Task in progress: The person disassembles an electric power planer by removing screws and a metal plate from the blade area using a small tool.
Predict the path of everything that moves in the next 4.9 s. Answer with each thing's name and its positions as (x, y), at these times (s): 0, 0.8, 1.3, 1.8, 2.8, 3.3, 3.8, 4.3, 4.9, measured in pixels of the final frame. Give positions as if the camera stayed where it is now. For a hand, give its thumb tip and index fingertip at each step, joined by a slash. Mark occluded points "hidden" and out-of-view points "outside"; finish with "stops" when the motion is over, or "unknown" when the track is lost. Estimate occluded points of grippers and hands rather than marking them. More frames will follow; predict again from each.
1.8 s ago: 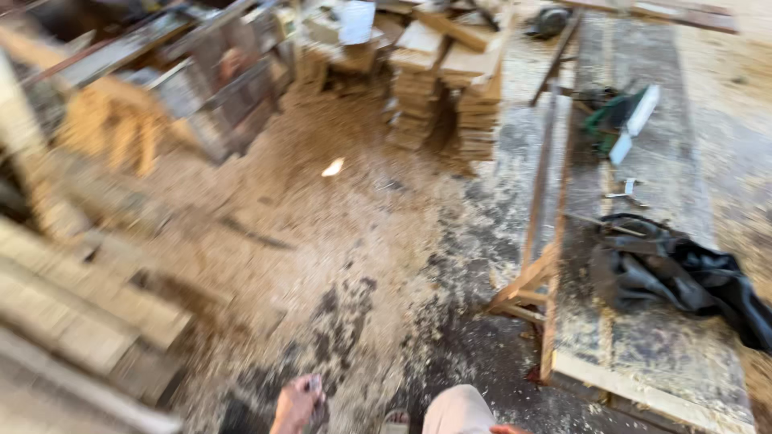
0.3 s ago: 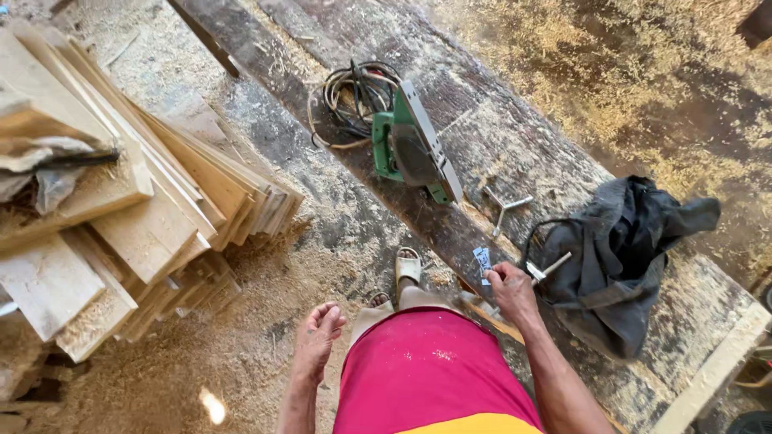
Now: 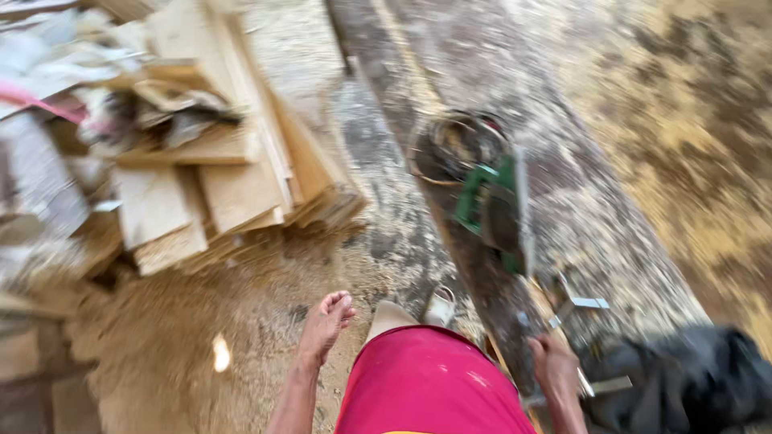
small metal blade plate: (551, 322) (548, 297) (547, 281) (581, 291) (502, 238) (569, 224) (689, 199) (671, 227) (679, 257)
pink and white fan on a wooden base: (151, 111) (151, 111) (226, 138) (252, 127) (274, 134) (271, 75) stops
left hand: (345, 298)/(347, 295) (174, 217)/(170, 217) (183, 214)/(186, 219) (240, 144)/(242, 149) (292, 236)/(293, 241) (401, 183)/(404, 194) (662, 194)/(652, 208) (652, 221)/(645, 235) (486, 188)/(488, 176)

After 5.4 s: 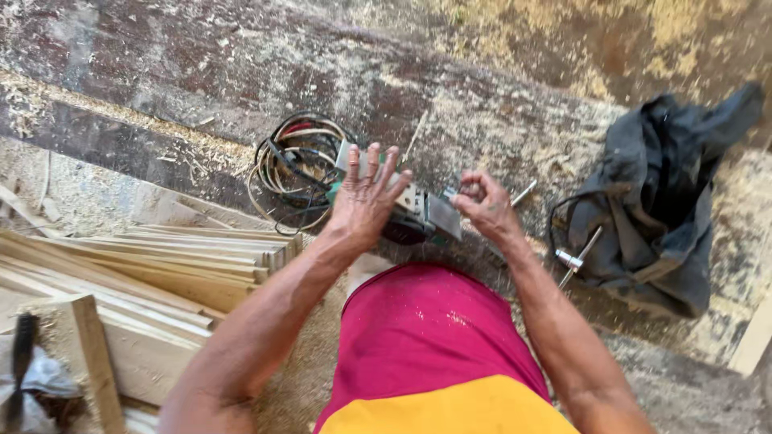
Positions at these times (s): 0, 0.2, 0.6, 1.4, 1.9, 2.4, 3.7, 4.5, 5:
small metal blade plate: (452, 194) (457, 182) (444, 163) (439, 124) (446, 150) (429, 132) (415, 126) (416, 139) (418, 139)
left hand: (366, 221)/(407, 166) (361, 201)/(396, 150) (353, 145)/(364, 128) (384, 87)/(365, 81) (378, 131)/(377, 121) (389, 131)/(419, 132) (390, 132)/(412, 135) (386, 195)/(410, 136) (390, 195)/(412, 138)
right hand: (454, 197)/(462, 180) (455, 193)/(461, 181) (450, 157)/(459, 148) (441, 138)/(457, 107) (445, 166)/(456, 136) (430, 146)/(436, 111) (414, 141)/(418, 112) (418, 155)/(420, 118) (420, 158)/(417, 118)

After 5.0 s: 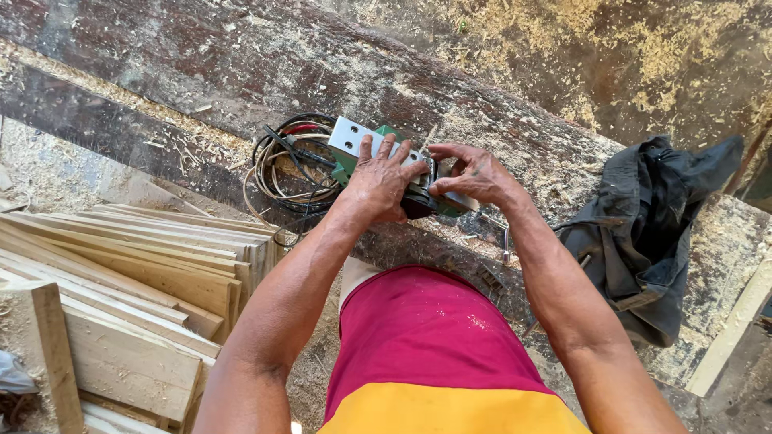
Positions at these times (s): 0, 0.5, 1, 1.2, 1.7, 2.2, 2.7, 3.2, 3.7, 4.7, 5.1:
left hand: (398, 223)/(426, 168) (399, 224)/(426, 167) (398, 223)/(427, 169) (399, 225)/(428, 170) (401, 224)/(429, 172) (403, 224)/(430, 172) (400, 224)/(432, 173) (404, 218)/(422, 192) (407, 219)/(422, 198) (397, 224)/(413, 209) (396, 225)/(413, 209)
right hand: (434, 191)/(432, 148) (432, 194)/(430, 152) (432, 194)/(431, 158) (431, 194)/(432, 160) (433, 162)/(431, 163) (428, 163)/(432, 163) (430, 163)/(431, 163) (432, 163)/(435, 165) (426, 179)/(429, 178) (427, 181)/(433, 189) (430, 166)/(438, 175)

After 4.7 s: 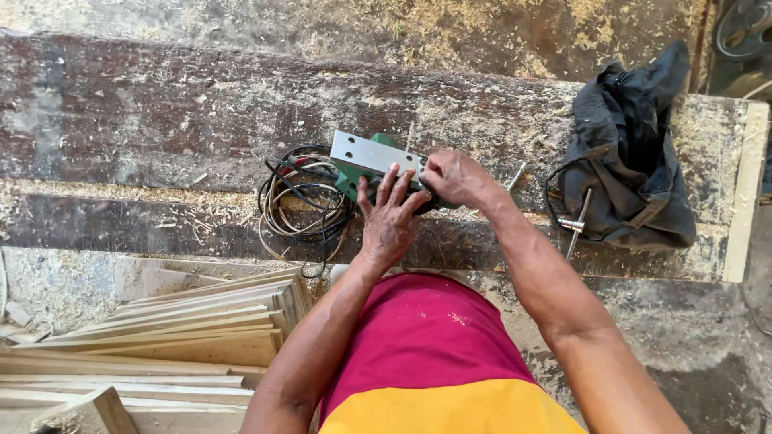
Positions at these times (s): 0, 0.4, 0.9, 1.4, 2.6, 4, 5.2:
left hand: (415, 216)/(425, 198) (414, 217)/(424, 197) (424, 213)/(433, 194) (428, 211)/(439, 190) (424, 212)/(434, 188) (417, 213)/(427, 191) (415, 213)/(425, 191)
right hand: (427, 171)/(434, 176) (425, 156)/(434, 162) (441, 156)/(439, 158) (433, 154)/(438, 152) (488, 158)/(489, 160) (430, 165)/(410, 143) (469, 116)/(474, 120)

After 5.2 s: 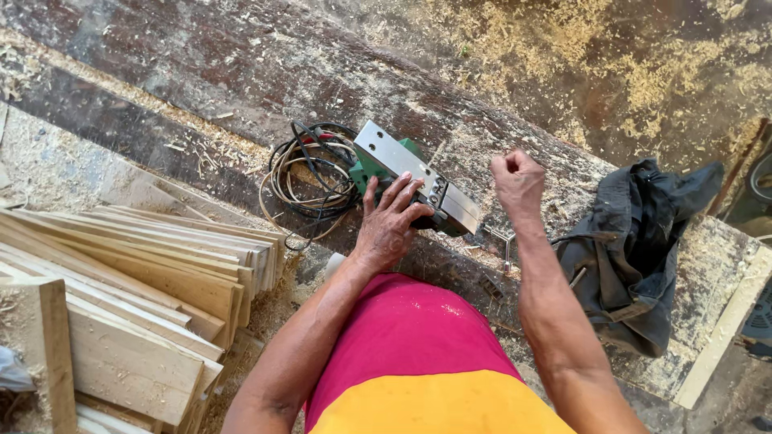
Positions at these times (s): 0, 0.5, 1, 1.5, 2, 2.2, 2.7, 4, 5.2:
right hand: (494, 157)/(497, 162) (445, 186)/(446, 189) (446, 186)/(444, 190) (448, 188)/(440, 184) (445, 186)/(441, 186) (442, 188)/(442, 187) (441, 184)/(442, 185) (443, 181)/(440, 181) (440, 182)/(447, 180)

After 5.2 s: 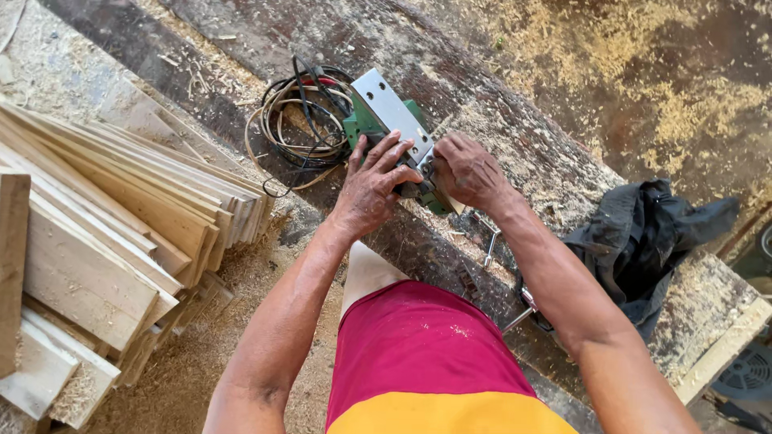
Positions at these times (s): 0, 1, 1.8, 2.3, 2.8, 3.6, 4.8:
green electric planer with coiled cord: (396, 133) (396, 133) (396, 133) (396, 133) (396, 133) (396, 133) (406, 148)
Y-shaped metal socket wrench: (495, 234) (495, 234) (495, 234) (495, 234) (495, 234) hidden (459, 138)
left hand: (395, 197)/(415, 181) (394, 194)/(414, 180) (392, 195)/(414, 180) (393, 195)/(415, 182) (393, 194)/(413, 181) (408, 193)/(414, 157) (453, 161)/(447, 159)
right hand: (435, 159)/(444, 161) (437, 152)/(450, 165) (433, 152)/(445, 161) (429, 154)/(440, 162) (429, 155)/(440, 158) (500, 223)/(492, 215) (484, 148)/(460, 134)

